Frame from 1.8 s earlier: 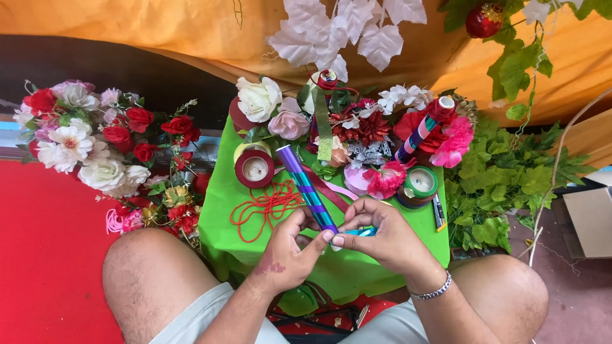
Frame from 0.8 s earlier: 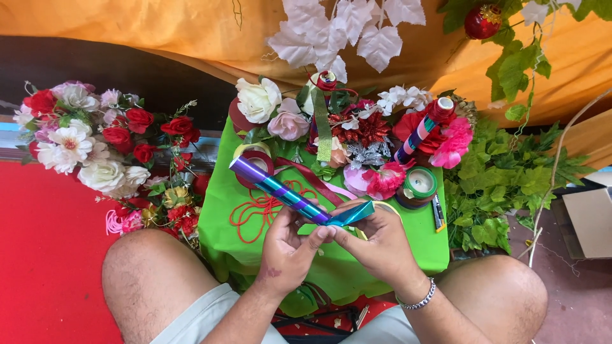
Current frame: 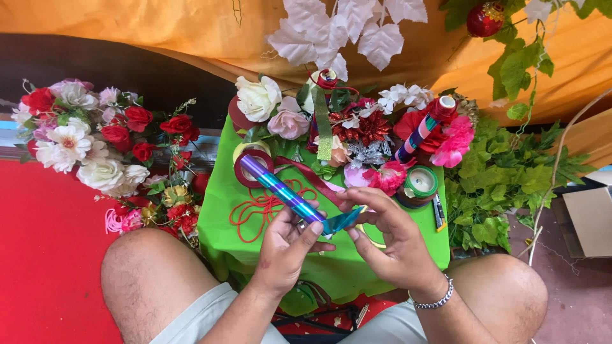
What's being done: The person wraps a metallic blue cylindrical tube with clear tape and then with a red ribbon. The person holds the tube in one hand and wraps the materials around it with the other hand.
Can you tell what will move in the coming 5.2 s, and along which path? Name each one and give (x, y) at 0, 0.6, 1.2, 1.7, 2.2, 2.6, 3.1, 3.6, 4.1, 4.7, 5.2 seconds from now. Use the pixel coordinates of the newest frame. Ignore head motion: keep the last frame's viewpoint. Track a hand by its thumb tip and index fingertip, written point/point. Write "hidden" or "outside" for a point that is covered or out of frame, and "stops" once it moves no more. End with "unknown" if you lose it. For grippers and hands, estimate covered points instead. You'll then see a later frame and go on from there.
metallic blue and purple tube: (283, 193) (288, 197) (310, 202) (294, 198) (271, 208) (267, 210) (260, 219) (269, 217) (292, 203) (285, 201) (287, 203)
left hand: (318, 225)/(314, 206) (326, 235)/(321, 205) (332, 250)/(336, 216) (330, 240)/(324, 204) (324, 231)/(308, 201) (317, 225)/(302, 201) (310, 225)/(298, 205) (320, 227)/(309, 206) (329, 239)/(324, 208) stops
right hand: (352, 229)/(347, 196) (350, 236)/(349, 221) (347, 262)/(346, 254) (344, 248)/(344, 240) (339, 232)/(343, 226) (333, 247)/(326, 240) (336, 242)/(326, 236) (333, 232)/(343, 216) (331, 244)/(333, 229) (334, 238)/(332, 231) (335, 239)/(336, 230)

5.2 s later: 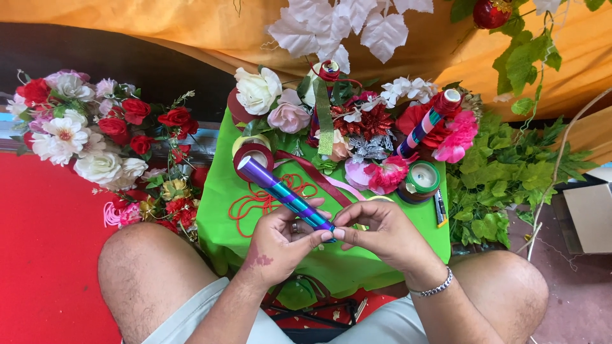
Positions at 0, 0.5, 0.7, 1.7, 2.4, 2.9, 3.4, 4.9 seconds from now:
metallic blue and purple tube: (287, 198) (283, 203) (282, 199) (285, 193) (312, 224) (311, 219) (316, 212) (328, 244)
left hand: (328, 234)/(321, 202) (328, 237)/(321, 205) (316, 224)/(320, 202) (313, 218)/(310, 212) (341, 231)/(327, 227) (337, 220)/(331, 215) (337, 208)/(337, 220) (336, 215)/(346, 245)
right hand: (335, 235)/(336, 226) (336, 235)/(329, 228) (334, 233)/(332, 229) (336, 220)/(334, 211) (349, 232)/(347, 220) (350, 225)/(345, 206) (355, 216)/(350, 190) (367, 224)/(382, 213)

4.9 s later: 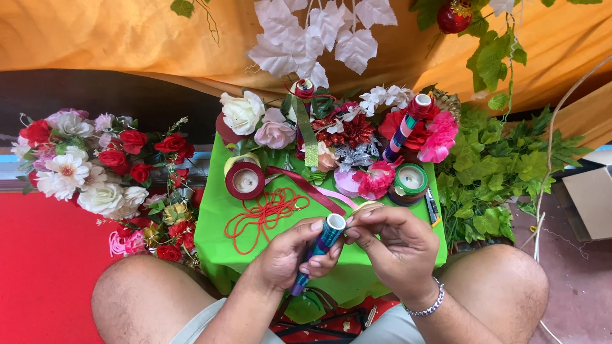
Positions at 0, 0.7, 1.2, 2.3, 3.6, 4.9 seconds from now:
metallic blue and purple tube: (318, 253) (322, 234) (315, 227) (301, 218) (286, 224) (288, 229)
pale yellow tape roll: (371, 220) (371, 220) (371, 220) (371, 220) (363, 218) (326, 215)
left hand: (322, 225)/(335, 253) (330, 219)/(340, 235) (338, 221)/(333, 218) (334, 218)/(339, 202) (307, 218)/(314, 205) (302, 225)/(312, 214)
right hand: (351, 230)/(363, 219) (351, 220)/(353, 199) (348, 223)/(349, 195) (340, 215)/(342, 196) (372, 242)/(361, 212) (324, 229)/(335, 208)

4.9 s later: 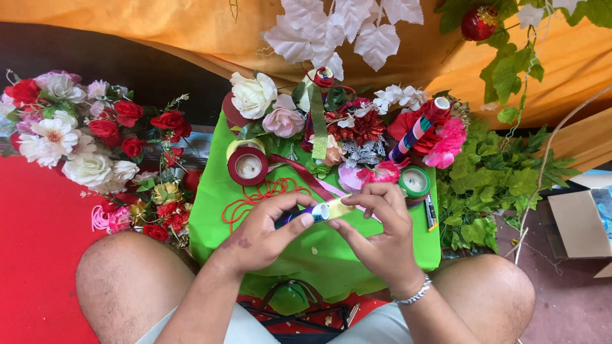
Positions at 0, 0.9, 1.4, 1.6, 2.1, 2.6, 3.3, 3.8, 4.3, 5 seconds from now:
metallic blue and purple tube: (295, 219) (305, 241) (294, 241) (298, 244) (294, 242) (304, 234) (318, 217) (332, 219) (331, 219) (328, 224)
pale yellow tape roll: (337, 208) (322, 261) (324, 260) (326, 263) (330, 261) (332, 251) (335, 190) (339, 193) (333, 195) (332, 185)
left hand: (311, 216)/(320, 206) (314, 237)/(321, 242) (310, 229)/(315, 238) (314, 233)/(320, 241) (315, 226)/(319, 238) (314, 223)/(319, 231) (331, 218)/(330, 203) (332, 221)/(338, 211) (334, 214)/(338, 204) (329, 214)/(336, 198)
right hand: (332, 222)/(345, 203) (334, 258)/(331, 254) (339, 247)/(336, 244) (336, 254)/(330, 252) (347, 246)/(343, 244) (342, 232)/(337, 233) (344, 212)/(352, 201) (363, 207)/(364, 206) (347, 216)/(350, 214) (347, 210)/(349, 205)

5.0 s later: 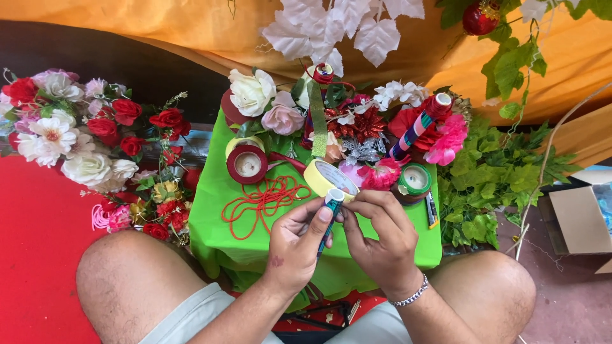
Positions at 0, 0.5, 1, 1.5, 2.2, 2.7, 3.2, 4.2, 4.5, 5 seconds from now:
metallic blue and purple tube: (327, 222) (331, 223) (332, 223) (338, 221) (340, 219) (319, 226) (301, 208) (327, 226) (326, 220) (321, 225)
pale yellow tape roll: (331, 183) (334, 181) (336, 183) (339, 184) (341, 182) (332, 185) (352, 199) (353, 206) stops
left hand: (328, 212)/(335, 196) (333, 217)/(341, 202) (334, 218)/(342, 202) (339, 221)/(349, 203) (341, 225)/(345, 206) (322, 209)/(330, 197) (304, 196)/(310, 184) (331, 226)/(344, 214) (331, 221)/(343, 206) (336, 225)/(346, 210)
right hand: (346, 208)/(348, 203) (353, 208)/(356, 207) (358, 208)/(359, 206) (370, 209)/(369, 207) (380, 209)/(380, 206) (377, 197)/(378, 196) (371, 215)/(373, 217) (363, 215)/(364, 209) (362, 211)/(364, 209) (356, 211)/(359, 198)

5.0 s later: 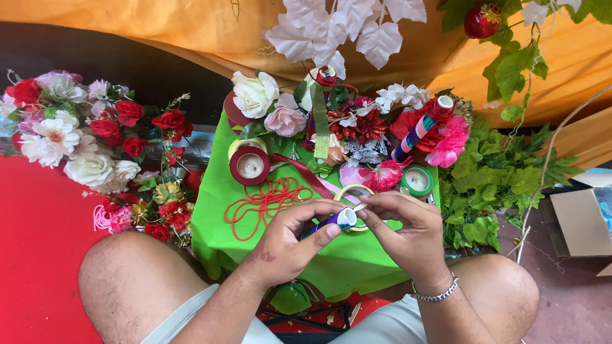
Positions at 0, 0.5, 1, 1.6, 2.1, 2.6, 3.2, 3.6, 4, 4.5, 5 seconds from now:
metallic blue and purple tube: (323, 226) (328, 233) (327, 226) (331, 224) (318, 214) (318, 217) (317, 219) (317, 220) (317, 220) (302, 220) (296, 225)
left hand: (338, 227)/(349, 211) (345, 237)/(355, 220) (345, 230)/(351, 212) (345, 224)/(353, 209) (335, 212)/(336, 192) (335, 214)/(335, 195) (336, 213)/(337, 194) (338, 214)/(338, 194) (337, 213)/(338, 194) (334, 215)/(335, 193) (330, 215)/(331, 196)
right hand: (358, 213)/(361, 199) (364, 208)/(367, 201) (364, 206)/(367, 205) (364, 204)/(363, 201) (355, 216)/(355, 210) (348, 213)/(348, 207) (345, 211)/(348, 201) (344, 209)/(350, 200) (344, 209)/(351, 201) (349, 215)/(350, 215) (358, 213)/(365, 183)

